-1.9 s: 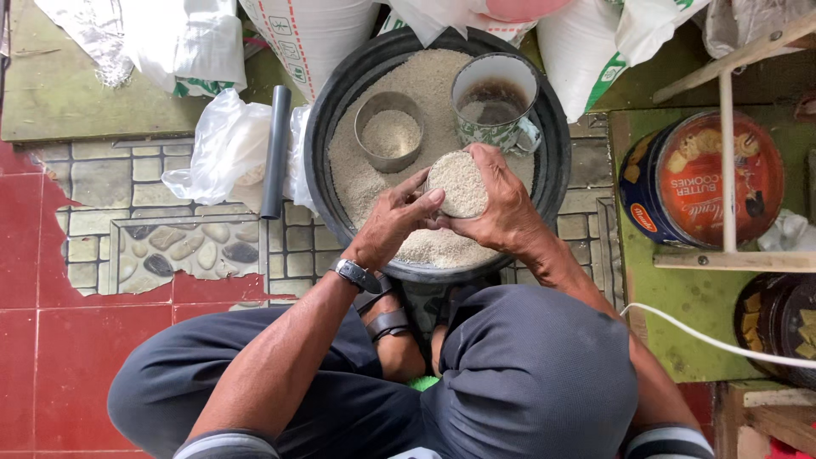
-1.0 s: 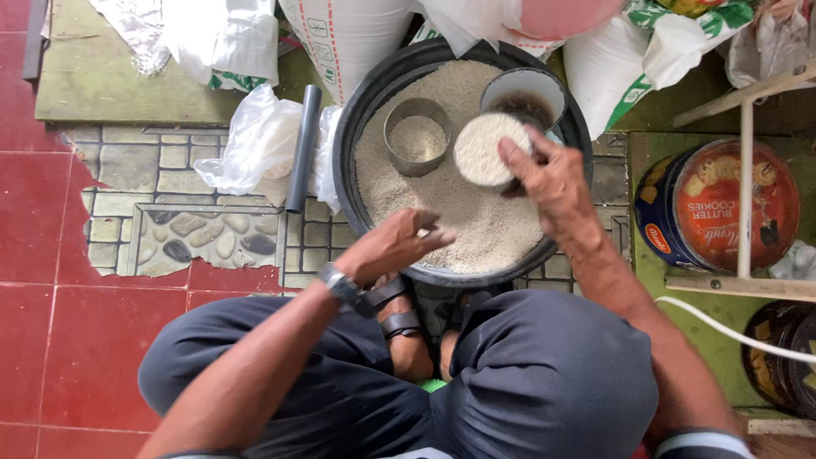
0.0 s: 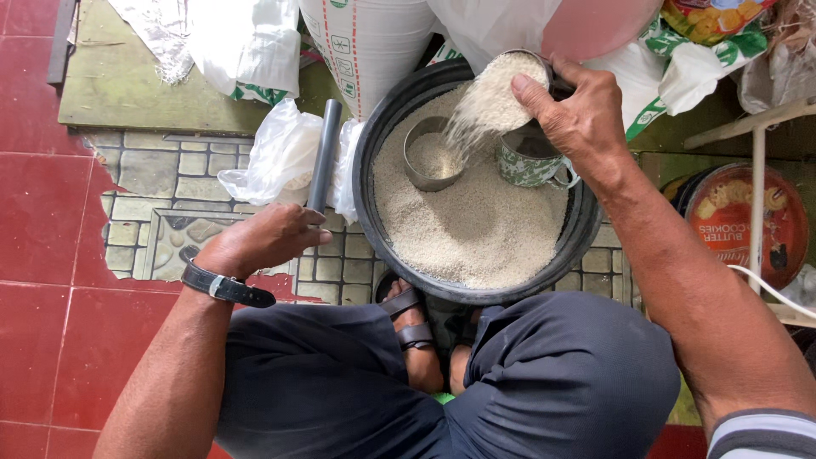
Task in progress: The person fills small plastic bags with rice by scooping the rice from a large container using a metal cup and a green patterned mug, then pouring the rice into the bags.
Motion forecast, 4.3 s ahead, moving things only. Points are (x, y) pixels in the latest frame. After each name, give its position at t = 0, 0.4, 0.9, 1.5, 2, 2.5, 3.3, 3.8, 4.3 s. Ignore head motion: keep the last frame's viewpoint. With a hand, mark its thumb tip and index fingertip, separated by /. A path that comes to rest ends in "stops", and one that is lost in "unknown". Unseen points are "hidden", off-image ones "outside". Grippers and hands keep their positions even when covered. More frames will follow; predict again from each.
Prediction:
small metal scoop cup: (513, 89) (510, 79) (520, 67) (509, 55) (514, 49) (508, 47) (510, 47) (520, 47) (507, 47)
left hand: (328, 241)/(320, 233) (332, 243)/(320, 240) (336, 244)/(318, 246) (337, 243)/(318, 247) (335, 245)/(320, 247) (329, 244)/(323, 247) (317, 244)/(316, 252) (332, 247)/(309, 257) (337, 248)/(311, 259)
right hand: (515, 82)/(551, 54) (515, 69)/(547, 38) (524, 56)/(563, 26) (512, 41)/(553, 62) (518, 36)/(540, 7) (512, 33)/(559, 55) (512, 35)/(544, 13) (521, 36)/(549, 15) (510, 35)/outside

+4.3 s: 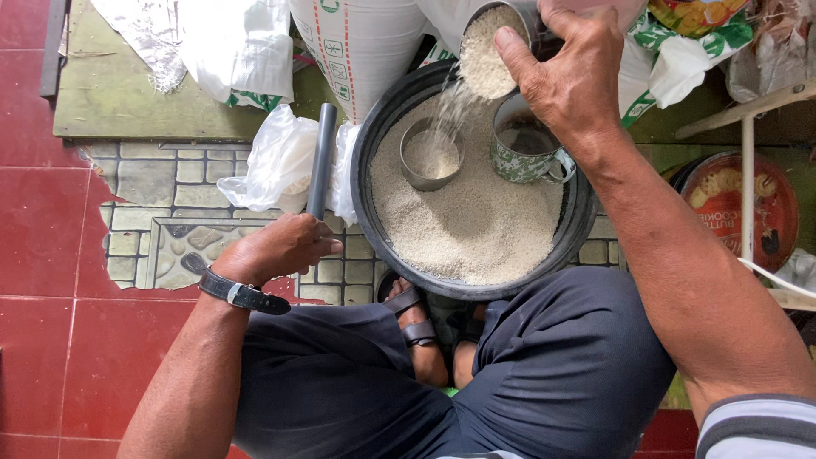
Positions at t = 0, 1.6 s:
small metal scoop cup: (498, 47) (514, 39)
left hand: (338, 250)/(313, 261) (309, 255)/(317, 257)
right hand: (501, 36)/outside (512, 9)/(553, 44)

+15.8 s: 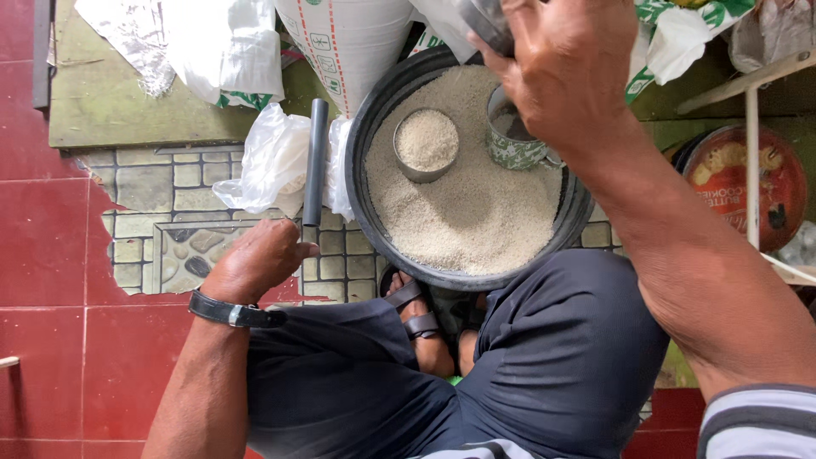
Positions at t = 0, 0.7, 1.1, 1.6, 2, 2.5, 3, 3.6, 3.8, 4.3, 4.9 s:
clear plastic bag: hidden outside outside outside outside (516, 42) (592, 94) outside (658, 10) (722, 5) (615, 70)
left hand: (317, 251)/(280, 254) (359, 179)/(352, 178) outside/(481, 6) outside outside (362, 174)/(354, 159) outside (526, 56)/outside (528, 81)/(528, 18) (537, 136)/(523, 108) (519, 101)/(519, 88)

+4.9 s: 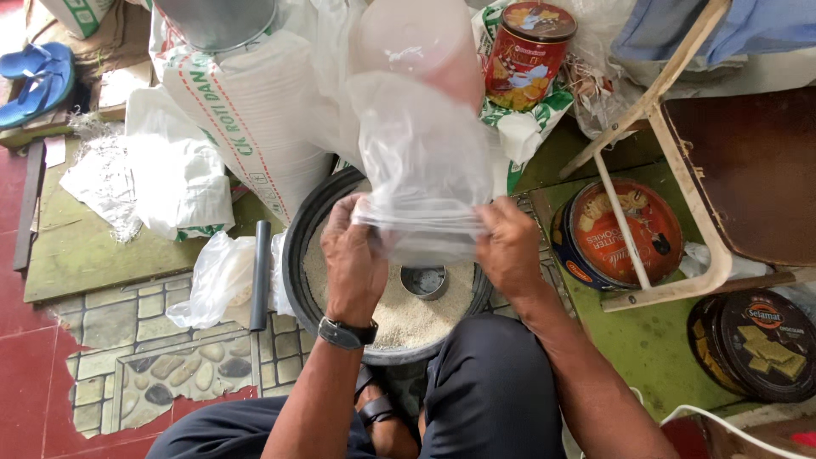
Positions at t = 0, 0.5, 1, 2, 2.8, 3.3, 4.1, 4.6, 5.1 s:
wide metal measuring cup: (345, 238) (345, 238) (345, 238) (345, 238) (345, 238) (345, 238) (345, 238) (337, 243) (315, 223)
clear plastic bag: (421, 172) (427, 210) (416, 252) (367, 178) (320, 163) (321, 164) (345, 184) (353, 195) (326, 167)
left hand: (368, 201)/(368, 192) (386, 218)/(388, 240) (336, 212)/(362, 240) (334, 249)/(309, 200) (291, 242)/(276, 207) (297, 225)/(292, 214) (326, 233)/(333, 230) (331, 240)/(339, 238) (299, 205)/(308, 199)
right hand: (484, 216)/(473, 211) (479, 205)/(471, 202) (494, 194)/(479, 223) (425, 209)/(412, 185) (399, 197)/(394, 168) (368, 197)/(369, 200) (371, 220)/(371, 223) (340, 272)/(365, 223) (328, 260)/(356, 204)

